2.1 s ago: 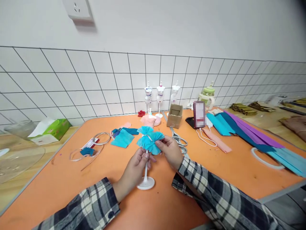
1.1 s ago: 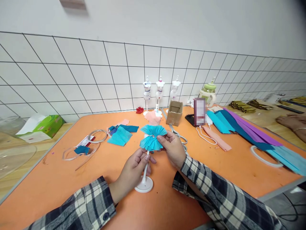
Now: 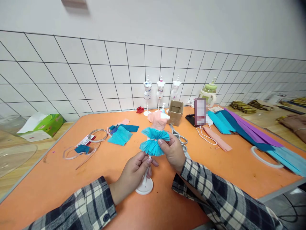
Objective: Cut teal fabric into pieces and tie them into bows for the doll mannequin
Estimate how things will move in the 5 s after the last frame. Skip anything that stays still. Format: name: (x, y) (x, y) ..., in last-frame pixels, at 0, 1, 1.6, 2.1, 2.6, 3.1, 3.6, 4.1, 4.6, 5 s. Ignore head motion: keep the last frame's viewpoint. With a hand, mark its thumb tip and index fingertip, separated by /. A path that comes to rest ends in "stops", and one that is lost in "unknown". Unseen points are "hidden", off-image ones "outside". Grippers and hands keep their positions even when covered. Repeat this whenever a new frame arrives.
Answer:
doll mannequin with pink top and teal skirt: (153, 146) (152, 144) (151, 144) (150, 144) (151, 144) (151, 143) (149, 144) (151, 143) (140, 134) (138, 122)
teal fabric bow: (155, 141) (154, 139) (153, 139) (152, 139) (153, 141) (152, 140) (151, 140) (152, 141) (141, 135) (137, 126)
left hand: (153, 159)/(153, 162) (152, 156)/(153, 160) (151, 156)/(153, 160) (151, 155)/(152, 160) (150, 157)/(153, 163) (150, 156)/(153, 163) (150, 155)/(153, 159) (150, 157)/(153, 164) (142, 148)/(145, 149) (139, 136)/(142, 137)
right hand: (158, 139)/(156, 136) (162, 140)/(161, 131) (159, 140)/(161, 136) (159, 142)/(161, 134) (161, 141)/(159, 137) (159, 147)/(155, 142) (157, 148)/(155, 145) (162, 140)/(160, 140) (164, 141)/(163, 133) (153, 149)/(148, 149)

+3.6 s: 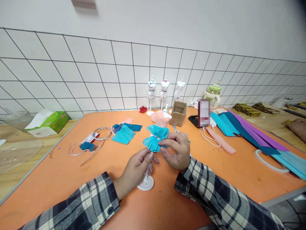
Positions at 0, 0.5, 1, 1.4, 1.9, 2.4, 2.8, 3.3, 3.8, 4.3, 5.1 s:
doll mannequin with pink top and teal skirt: (155, 142) (157, 142) (146, 132) (142, 121) (146, 113) stops
teal fabric bow: (157, 139) (158, 140) (146, 134) (142, 125) (145, 115) stops
teal fabric piece: (124, 134) (124, 134) (124, 134) (124, 134) (124, 134) (131, 131) (129, 131) (145, 156) (143, 157) (142, 161) (142, 160)
left hand: (154, 154)/(156, 158) (154, 156)/(156, 163) (146, 146)/(149, 148) (143, 135)/(145, 136) (146, 125)/(147, 125) (129, 133)/(134, 126) (127, 136)/(128, 135) (144, 148)/(149, 149) (138, 142)/(137, 145) (139, 146)/(141, 142) (129, 137)/(130, 139)
right hand: (161, 147)/(159, 144) (166, 139)/(164, 139) (168, 141)/(167, 133) (157, 148)/(152, 148) (152, 153)/(146, 154) (161, 144)/(156, 144) (160, 144)/(155, 144) (148, 155)/(147, 142) (150, 161)/(148, 145) (157, 152)/(156, 152) (151, 156)/(146, 153)

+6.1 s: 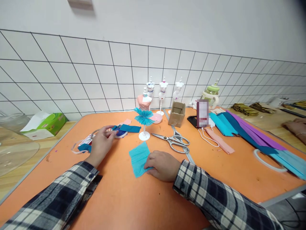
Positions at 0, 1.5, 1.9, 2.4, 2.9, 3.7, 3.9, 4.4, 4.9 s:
teal fabric piece: (141, 159) (147, 153) (144, 149) (145, 148) (145, 148) (145, 149) (146, 150) stops
left hand: (116, 131)/(114, 127) (151, 167)/(153, 149) (143, 154)/(143, 149) (146, 162)/(146, 166) (146, 161)/(146, 163) (145, 160)/(145, 162) (143, 161)/(145, 162) stops
right hand: (148, 172)/(145, 170) (183, 113)/(180, 108) (148, 163)/(146, 161) (149, 160)/(149, 161) (150, 160)/(152, 160) (150, 158)/(151, 161) (151, 158)/(151, 158) (151, 157)/(153, 160) (151, 157)/(153, 160)

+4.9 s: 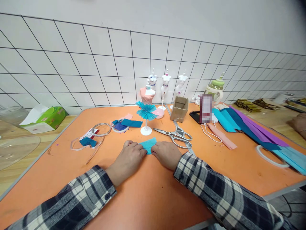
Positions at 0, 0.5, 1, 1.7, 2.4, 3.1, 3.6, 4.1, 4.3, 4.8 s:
teal fabric piece: (149, 146) (149, 147) (149, 150) (149, 153) (149, 154) (145, 143) (146, 144) (147, 144) stops
left hand: (143, 154)/(145, 157) (144, 155)/(144, 155) (143, 155)/(145, 156) (145, 154)/(146, 155) (149, 154)/(149, 154) (143, 145)/(143, 147) (144, 145)/(144, 148) (147, 147)/(146, 150) (147, 145)/(148, 148) (149, 146)/(148, 151)
right hand: (153, 151)/(154, 154) (153, 151)/(155, 153) (153, 151)/(155, 153) (153, 152)/(155, 152) (152, 154)/(154, 154) (180, 125)/(179, 125) (173, 133)/(176, 135) (175, 130)/(175, 131) (156, 142)/(156, 144) (149, 144)/(150, 147)

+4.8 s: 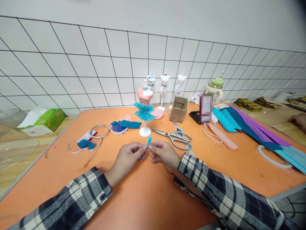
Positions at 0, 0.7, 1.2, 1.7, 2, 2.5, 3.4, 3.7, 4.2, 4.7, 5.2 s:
teal fabric piece: (148, 144) (150, 146) (144, 142) (152, 155) (154, 166) (151, 162) (150, 160) (153, 159) (152, 161) (151, 159) (147, 154)
left hand: (148, 148)/(147, 153) (146, 150)/(148, 152) (141, 143)/(143, 145) (142, 153)/(148, 155) (142, 167)/(153, 167) (144, 164)/(147, 164) (143, 156)/(146, 157) (143, 157)/(148, 158) (142, 159)/(146, 160) (143, 157)/(146, 156) (144, 155)/(145, 155)
right hand: (147, 146)/(149, 148) (146, 149)/(149, 151) (147, 148)/(143, 152) (149, 160)/(147, 159) (151, 162)/(149, 161) (155, 145)/(150, 143) (148, 156)/(149, 163) (149, 147)/(148, 159) (147, 155)/(148, 156) (145, 153)/(149, 153) (148, 156)/(147, 154)

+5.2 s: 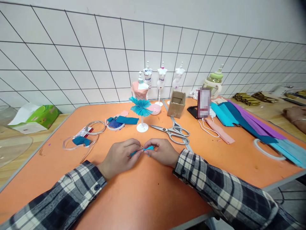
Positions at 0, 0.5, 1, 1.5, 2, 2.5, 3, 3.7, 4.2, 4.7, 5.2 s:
teal fabric piece: (144, 149) (146, 151) (145, 146) (147, 139) (147, 141) (147, 141) (142, 148) (144, 148) (147, 147) stops
left hand: (140, 150)/(141, 151) (144, 150)/(145, 152) (142, 146)/(143, 149) (143, 142)/(144, 143) (142, 142)/(143, 145) (144, 143)/(143, 150) (142, 147)/(141, 155) (146, 149)/(147, 152) (143, 149)/(144, 151) (143, 151)/(143, 152) (142, 147)/(142, 147)
right hand: (145, 152)/(143, 150) (145, 151)/(144, 150) (147, 148)/(142, 142) (144, 144)/(145, 145) (143, 145)/(145, 146) (143, 146)/(146, 145) (143, 148)/(146, 142) (143, 148)/(147, 146) (148, 144)/(150, 143) (146, 144)/(147, 142) (147, 143)/(148, 138)

